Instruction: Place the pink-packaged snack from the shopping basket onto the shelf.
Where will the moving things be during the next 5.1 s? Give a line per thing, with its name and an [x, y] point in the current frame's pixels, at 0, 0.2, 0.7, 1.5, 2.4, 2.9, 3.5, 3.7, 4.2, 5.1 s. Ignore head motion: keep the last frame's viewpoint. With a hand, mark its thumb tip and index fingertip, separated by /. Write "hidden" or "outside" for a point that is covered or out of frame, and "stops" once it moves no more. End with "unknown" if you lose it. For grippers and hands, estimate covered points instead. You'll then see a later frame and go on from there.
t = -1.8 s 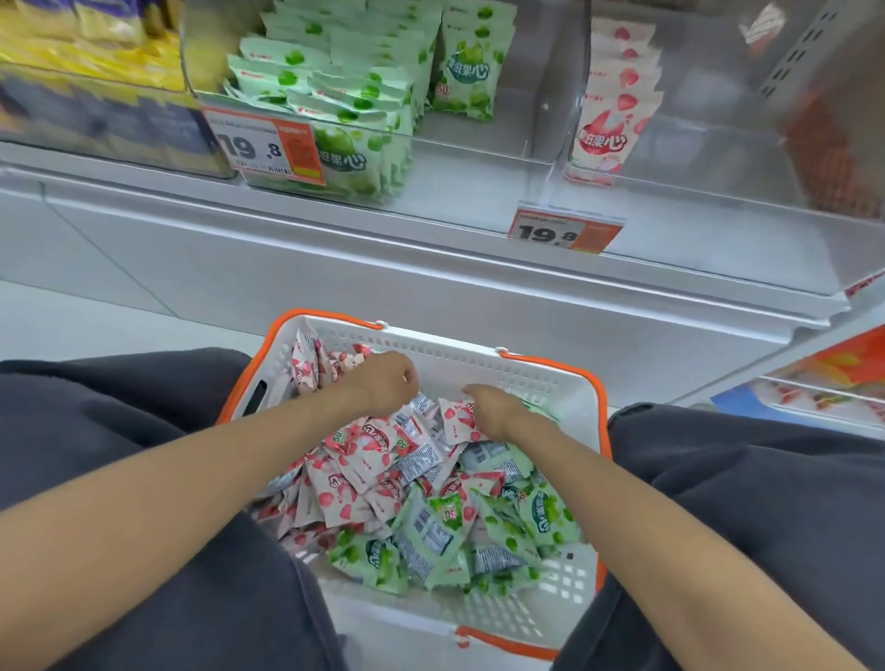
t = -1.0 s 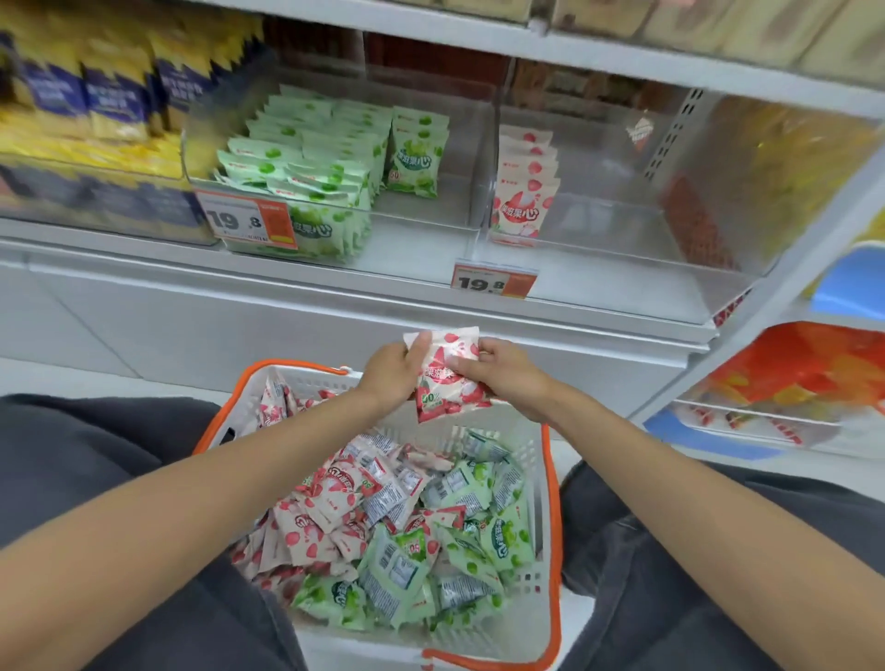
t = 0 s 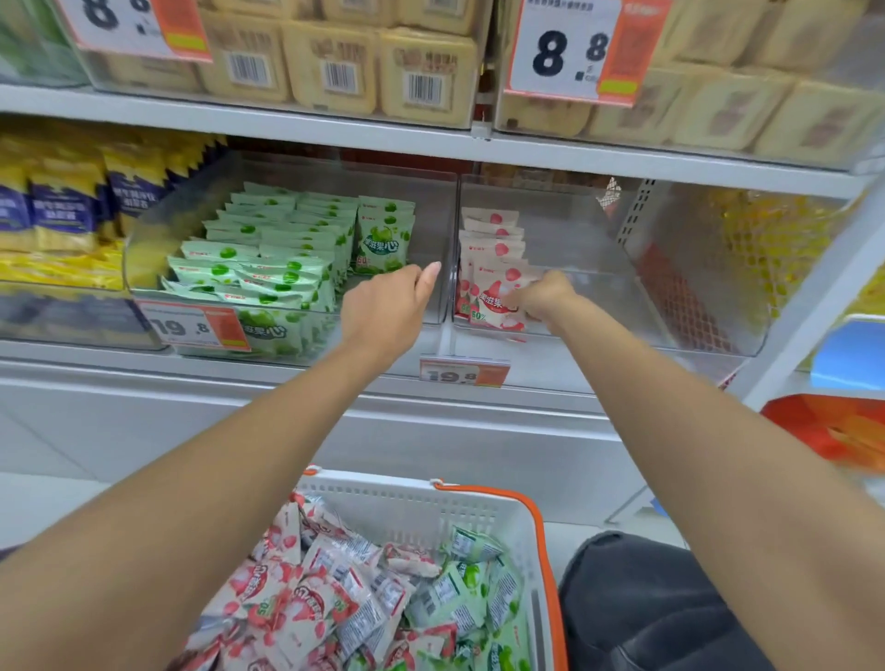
pink snack packet: [501, 295] [502, 293] [487, 296] stops
pink snack packet: hidden hidden hidden hidden [389, 471] [430, 381] [492, 306] stops
left hand: [433, 263]/[411, 299] [433, 265]/[413, 302] [429, 262]/[411, 298] [305, 524]/[326, 486] [383, 441]/[372, 455] [411, 333]/[395, 386] [420, 264]/[412, 303] [423, 265]/[412, 303] [422, 270]/[413, 309] [305, 635]/[304, 618]
right hand: [497, 299]/[522, 295] [490, 324]/[513, 306] [516, 292]/[526, 291] [434, 570]/[425, 572] [390, 480]/[391, 470] [424, 413]/[425, 391] [500, 322]/[512, 311] [481, 338]/[494, 331] [498, 316]/[525, 305] [449, 556]/[456, 555]

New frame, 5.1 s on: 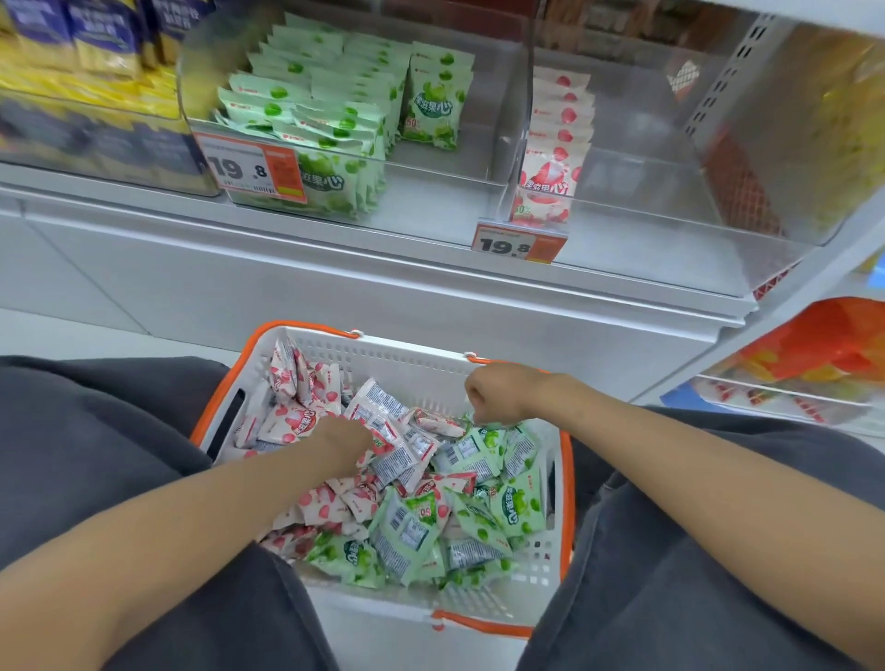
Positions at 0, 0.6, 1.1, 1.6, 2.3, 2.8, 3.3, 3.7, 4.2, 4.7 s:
pink snack packet: [371, 444] [468, 352] [515, 251] [558, 177] [548, 181] [556, 173] stops
pink snack packet: hidden hidden hidden [395, 450] [395, 450] [395, 450] [390, 451] [404, 434] [444, 342] [489, 308]
left hand: [353, 463]/[350, 452] [439, 306]/[451, 337] [492, 196]/[474, 239] [499, 130]/[479, 174] [502, 140]/[480, 181] [474, 215]/[469, 235] [369, 445]/[414, 410] [404, 417]/[399, 417] [415, 316]/[426, 342] [448, 244]/[444, 294]
right hand: [484, 410]/[491, 409] [476, 363]/[475, 353] [507, 273]/[507, 258] [569, 205]/[572, 199] [529, 210]/[548, 201] [562, 205]/[561, 194] [478, 414]/[491, 413] [487, 391]/[499, 391] [459, 341]/[463, 348] [498, 291]/[500, 258]

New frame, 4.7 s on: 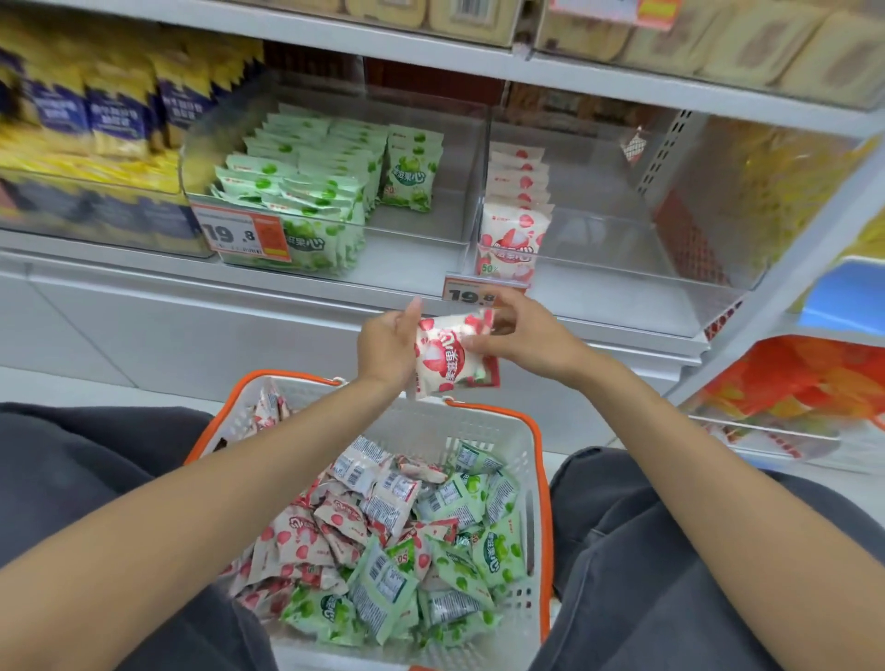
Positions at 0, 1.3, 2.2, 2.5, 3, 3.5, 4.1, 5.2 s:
pink snack packet: [455, 353] [508, 263] [509, 267] [509, 267] [509, 267] [509, 267] hidden hidden
pink snack packet: [391, 501] [391, 501] [391, 501] [372, 498] [446, 359] [542, 226] [509, 259] [509, 259]
pink snack packet: hidden hidden hidden hidden [393, 499] [393, 499] [393, 499] [404, 469]
left hand: [418, 296]/[415, 341] [457, 210]/[439, 246] [360, 439]/[357, 455] [346, 438]/[355, 422] [427, 402]/[430, 385] [429, 227]/[445, 241] [420, 255]/[436, 257] [368, 446]/[369, 414]
right hand: [462, 337]/[466, 308] [514, 260]/[531, 259] [436, 501]/[396, 473] [394, 495]/[393, 494] [472, 343]/[474, 363] [559, 214]/[567, 238] [524, 250]/[523, 244] [420, 454]/[420, 450]

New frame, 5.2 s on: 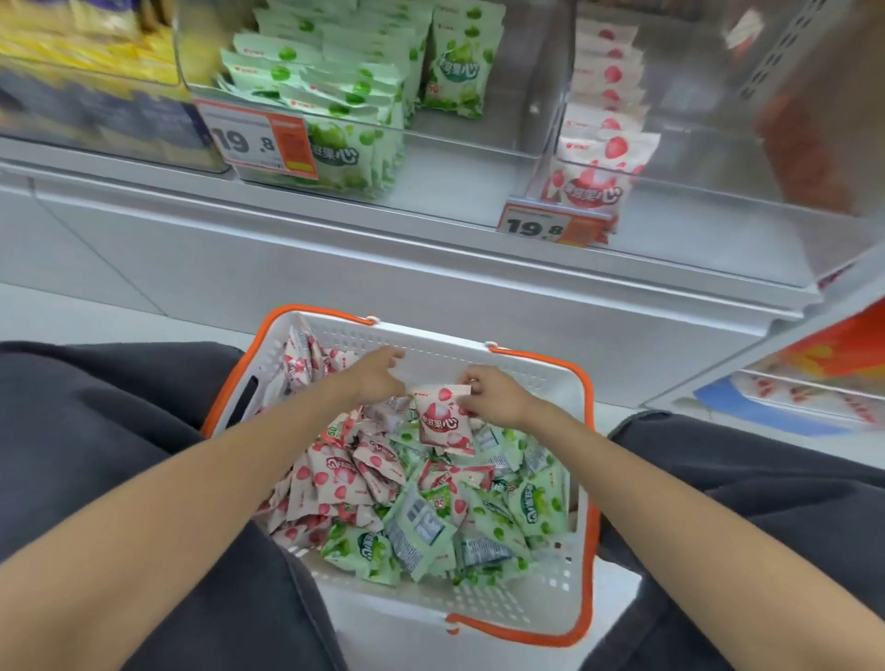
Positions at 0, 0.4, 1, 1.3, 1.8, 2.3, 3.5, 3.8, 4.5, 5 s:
pink snack packet: [444, 418] [559, 287] [624, 155] [612, 166] [612, 177] [592, 179] stops
pink snack packet: [456, 480] [456, 480] [456, 480] [456, 480] [456, 480] [456, 480] [456, 480] [456, 480] [456, 480] [443, 464]
left hand: [405, 391]/[405, 356] [523, 291]/[510, 277] [595, 108]/[621, 50] [622, 116]/[602, 140] [611, 129]/[583, 152] [577, 71]/[573, 32] [577, 71]/[569, 37] [577, 74]/[569, 41] [393, 375]/[399, 382] [400, 416]/[416, 417]
right hand: [460, 403]/[461, 398] [559, 280]/[573, 270] [610, 153]/[615, 151] [643, 144]/[624, 139] [638, 129]/[631, 129] [580, 152]/[591, 174] [601, 128]/[604, 197] [606, 95]/[578, 157] [480, 440]/[480, 453] [465, 463]/[464, 468]

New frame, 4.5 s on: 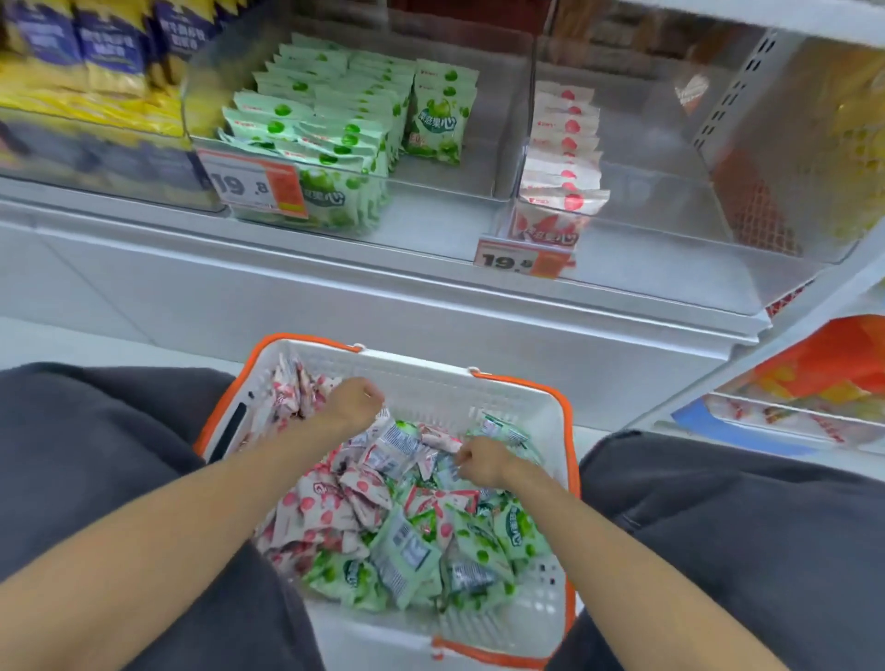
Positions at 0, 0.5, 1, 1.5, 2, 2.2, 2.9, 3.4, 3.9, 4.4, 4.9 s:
pink snack packet: [442, 504] [427, 489] [517, 369] [703, 127] [618, 139] [609, 137] [622, 124] stops
left hand: [378, 401]/[384, 408] [384, 441]/[401, 442] [506, 365]/[496, 349] [663, 123]/[642, 127] [587, 155]/[572, 128] [587, 155]/[574, 124] [552, 191]/[561, 176] [554, 190]/[552, 173] [563, 177]/[550, 182] [509, 173]/[544, 90] [547, 162]/[560, 138]
right hand: [464, 464]/[464, 477] [449, 489]/[448, 493] [517, 343]/[514, 340] [686, 167]/[694, 147] [617, 152]/[626, 148] [602, 151]/[636, 146] [584, 208]/[579, 197] [563, 211]/[553, 209] [596, 168]/[599, 190] [598, 122]/[573, 188] [616, 151]/[599, 153]

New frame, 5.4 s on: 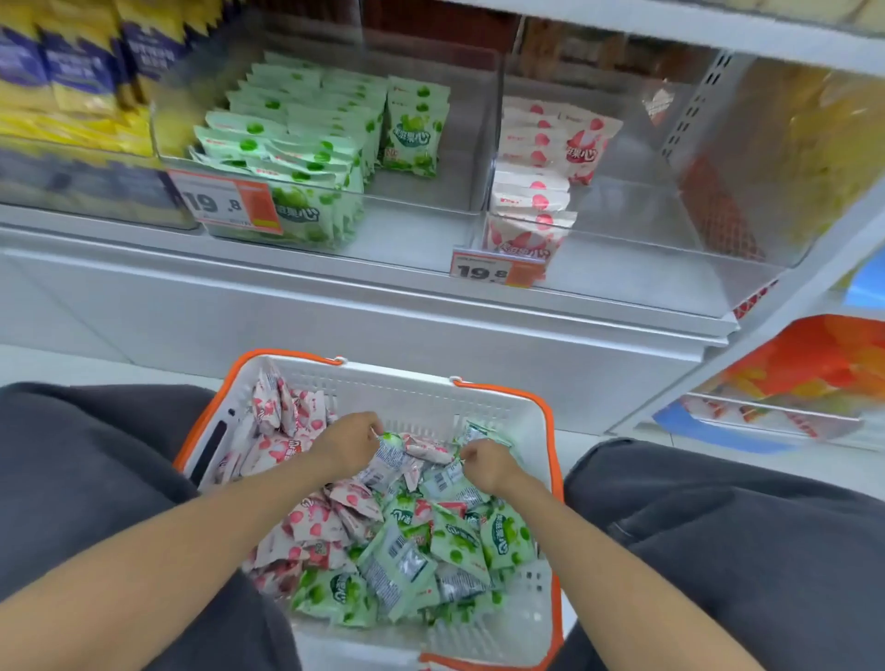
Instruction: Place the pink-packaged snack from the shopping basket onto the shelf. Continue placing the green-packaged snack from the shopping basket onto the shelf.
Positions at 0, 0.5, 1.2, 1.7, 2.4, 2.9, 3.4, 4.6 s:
pink snack packet: [427, 450] [420, 448] [496, 365] [619, 224] [578, 158] [582, 158] stops
green snack packet: [384, 461] [384, 461] [384, 461] [384, 461] [384, 461] [384, 461] [384, 461] [398, 415]
left hand: [369, 433]/[378, 437] [366, 452]/[373, 448] [471, 364]/[481, 355] [627, 157]/[585, 218] [553, 157]/[536, 149] [558, 150]/[539, 159] [509, 293]/[511, 303] [389, 408]/[390, 407]
right hand: [469, 469]/[459, 464] [443, 455]/[435, 450] [515, 352]/[524, 358] [613, 216]/[621, 219] [569, 169]/[591, 164] [592, 184]/[620, 173] [523, 313]/[519, 311] [428, 424]/[421, 413]

